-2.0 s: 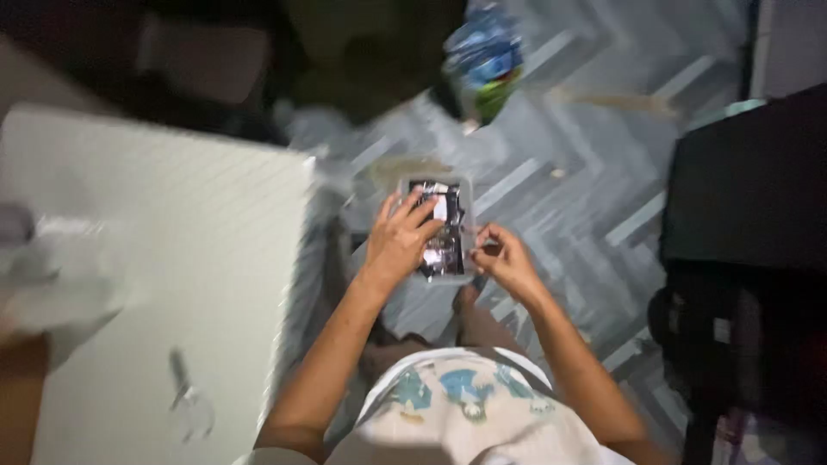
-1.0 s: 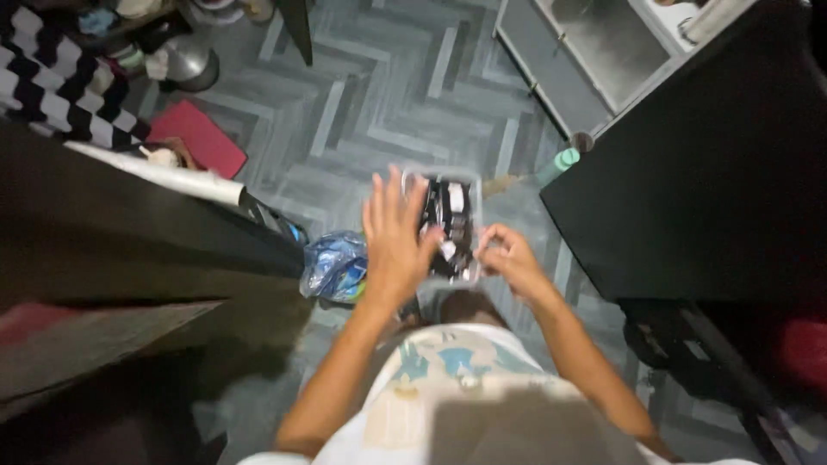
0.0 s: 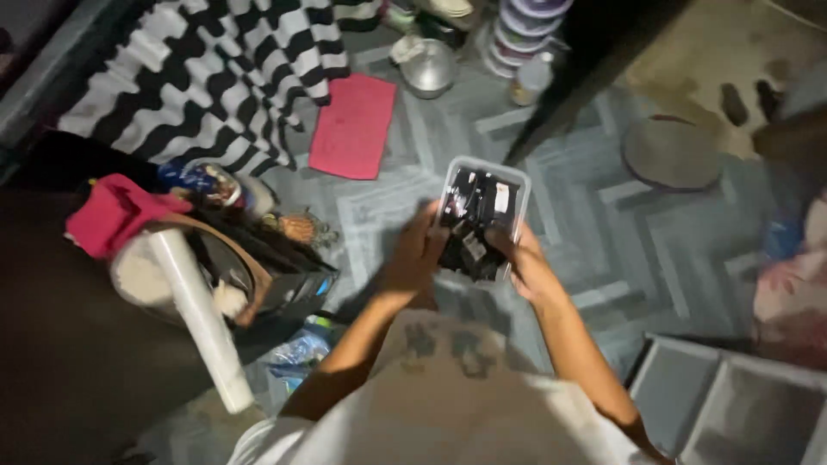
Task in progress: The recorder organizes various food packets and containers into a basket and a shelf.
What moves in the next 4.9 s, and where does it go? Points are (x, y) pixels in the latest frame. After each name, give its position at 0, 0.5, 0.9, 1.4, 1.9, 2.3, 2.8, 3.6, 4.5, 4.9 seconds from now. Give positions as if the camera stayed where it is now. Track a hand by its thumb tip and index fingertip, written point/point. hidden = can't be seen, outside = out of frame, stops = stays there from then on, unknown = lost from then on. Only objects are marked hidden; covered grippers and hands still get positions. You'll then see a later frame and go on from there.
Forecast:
clear plastic container of black packets: (479, 220) (410, 44) outside outside outside outside outside outside outside outside
left hand: (444, 236)/(447, 212) (397, 40)/(373, 21) outside outside outside outside outside outside outside outside
right hand: (490, 233)/(485, 212) (413, 50)/(413, 30) outside outside outside outside outside outside outside outside

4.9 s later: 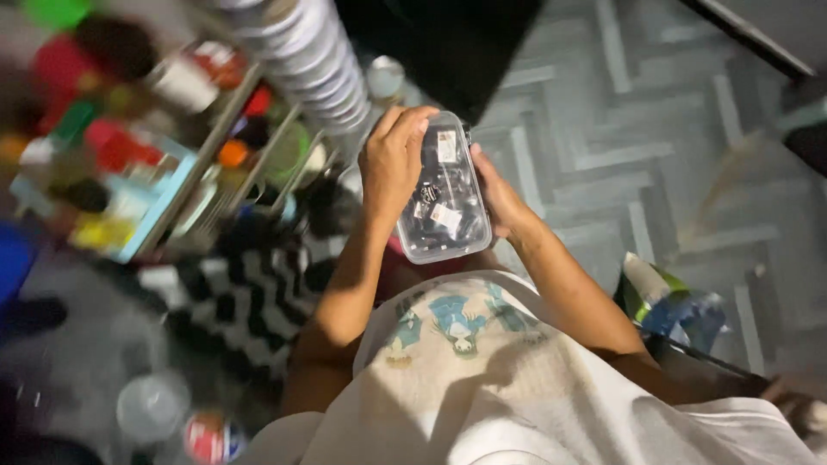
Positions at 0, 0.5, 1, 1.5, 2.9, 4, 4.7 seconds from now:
clear plastic container of black packets: (441, 191) (657, 124) (781, 47) outside outside outside outside
clear rectangular lid: (438, 187) (670, 114) (802, 35) outside outside outside outside
left hand: (422, 120)/(434, 110) (706, 49)/(723, 35) (781, 11)/outside outside outside outside outside
right hand: (475, 146)/(438, 158) (717, 98)/(649, 100) (803, 70)/(807, 47) outside outside outside outside

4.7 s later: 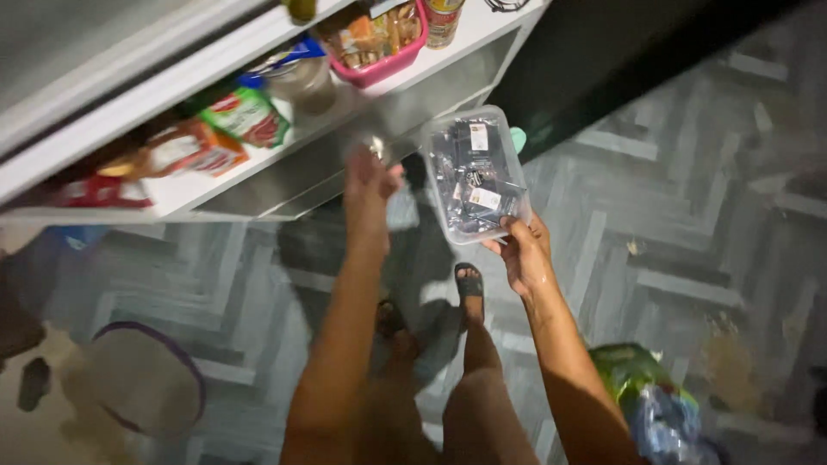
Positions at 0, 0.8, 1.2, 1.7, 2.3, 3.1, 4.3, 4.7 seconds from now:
clear plastic container of black packets: (474, 176) (460, 112) (445, 114) (441, 109) (442, 117) (413, 88) hidden hidden
clear rectangular lid: (474, 173) (460, 110) (445, 112) (441, 107) (441, 115) (413, 86) hidden hidden
pink basket of snacks: (375, 39) (381, 55) (383, 47) (383, 43) (389, 48) (384, 39) (385, 29) (385, 29)
left hand: (375, 163)/(371, 149) (368, 68)/(369, 55) (369, 64)/(357, 46) (366, 56)/(365, 39) (373, 58)/(375, 44) (375, 47)/(367, 33) (453, 96)/(425, 87) (454, 120)/(434, 112)
right hand: (504, 220)/(496, 197) (495, 140)/(484, 119) (478, 143)/(470, 126) (469, 137)/(464, 123) (467, 142)/(459, 127) (420, 82)/(418, 78) (458, 55)/(459, 0) (467, 19)/outside

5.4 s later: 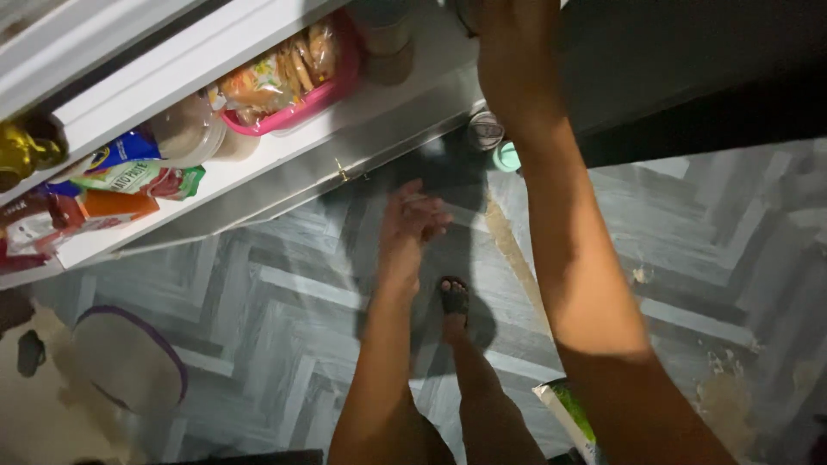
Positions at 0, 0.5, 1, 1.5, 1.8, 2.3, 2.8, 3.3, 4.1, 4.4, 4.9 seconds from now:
blue Nescafe twin sachet: hidden (595, 295) outside outside outside outside outside outside outside outside outside
left hand: (425, 203)/(420, 184) (527, 335)/(558, 290) outside outside outside outside outside outside outside outside outside
right hand: (478, 2)/outside outside/(674, 366) outside outside outside outside outside outside outside outside outside

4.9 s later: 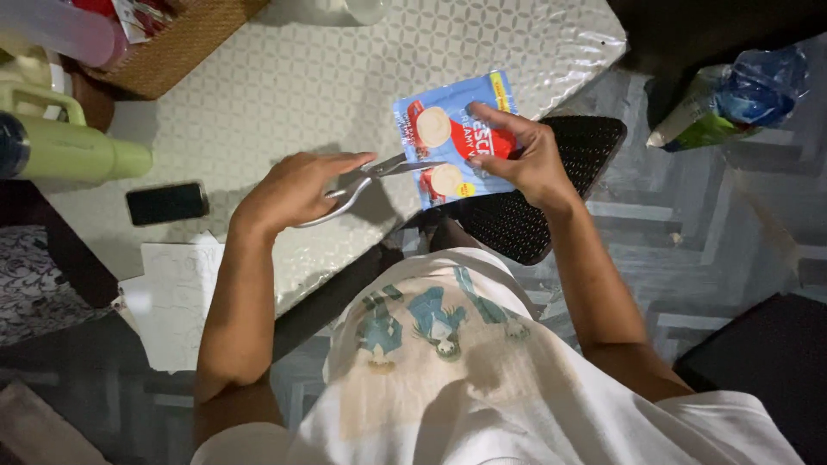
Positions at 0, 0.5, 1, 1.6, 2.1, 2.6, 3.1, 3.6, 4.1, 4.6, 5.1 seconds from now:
blue Nescafe twin sachet: (457, 138) (439, 140) (412, 140) (386, 142) (379, 154) (335, 178) (334, 146) (348, 116) (340, 105) (336, 108) (345, 126)
silver scissors: (368, 178) (352, 181) (358, 181) (340, 190) (343, 192) (315, 210) (289, 191) (275, 217) stops
wicker basket of jars and condiments: (174, 39) (174, 39) (174, 39) (174, 39) (174, 39) (174, 39) (174, 39) (174, 39) outside outside (194, 39)
left hand: (342, 197)/(375, 153) (323, 197)/(360, 168) (343, 206)/(363, 170) (349, 200)/(356, 175) (347, 200)/(351, 182) (325, 222)/(324, 198) (292, 206)/(289, 184) (255, 142)/(251, 129) (190, 17)/(184, 14) (209, 40)/(204, 33) (251, 101)/(248, 92)
right hand: (473, 164)/(477, 109) (454, 169)/(458, 113) (429, 172)/(429, 114) (407, 174)/(411, 119) (400, 175)/(397, 123) (351, 185)/(339, 145) (341, 158)/(339, 128) (359, 123)/(353, 97) (350, 111)/(343, 88) (346, 115)/(337, 92) (355, 132)/(347, 109)

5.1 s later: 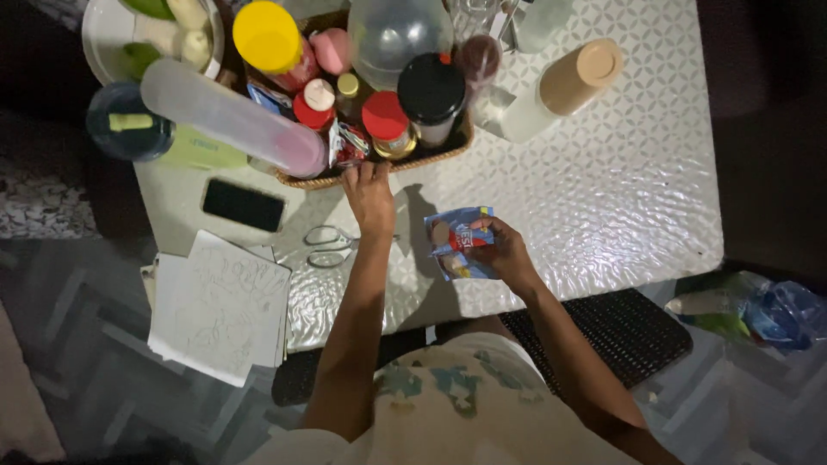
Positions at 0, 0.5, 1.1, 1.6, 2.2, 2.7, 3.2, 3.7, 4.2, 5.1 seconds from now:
blue Nescafe twin sachet: (461, 243) (464, 288) (414, 305) (379, 320) (351, 319) (290, 304) (326, 307) (455, 279) hidden hidden
silver scissors: (339, 244) (339, 244) (339, 244) (339, 244) (339, 244) (339, 244) (339, 244) (339, 244) (339, 244) (361, 322)
wicker basket of jars and condiments: (362, 97) (375, 170) (372, 190) stops
tall translucent plastic container: (233, 119) (233, 119) (233, 119) (290, 211) (122, 233) (124, 224) (98, 228) stops
blue twin sachet with QR code: (267, 99) (267, 99) (267, 99) (267, 99) (267, 99) (267, 99) (267, 99) (273, 206) (426, 320) (481, 334)
left hand: (384, 173)/(385, 163) (401, 248)/(401, 237) (330, 276)/(286, 268) (341, 252)/(280, 231) (227, 230)/(151, 229) (203, 223)/(142, 230) (257, 224)/(239, 204) (238, 200)/(242, 191) (385, 304)/(384, 299) (361, 324)/(359, 301)
right hand: (467, 252)/(471, 230) (471, 296)/(469, 272) (425, 318)/(418, 298) (388, 338)/(386, 315) (360, 337)/(360, 316) (300, 321)/(299, 297) (342, 320)/(336, 299) (463, 289)/(471, 268) (443, 348)/(437, 321) (491, 356)/(501, 319)

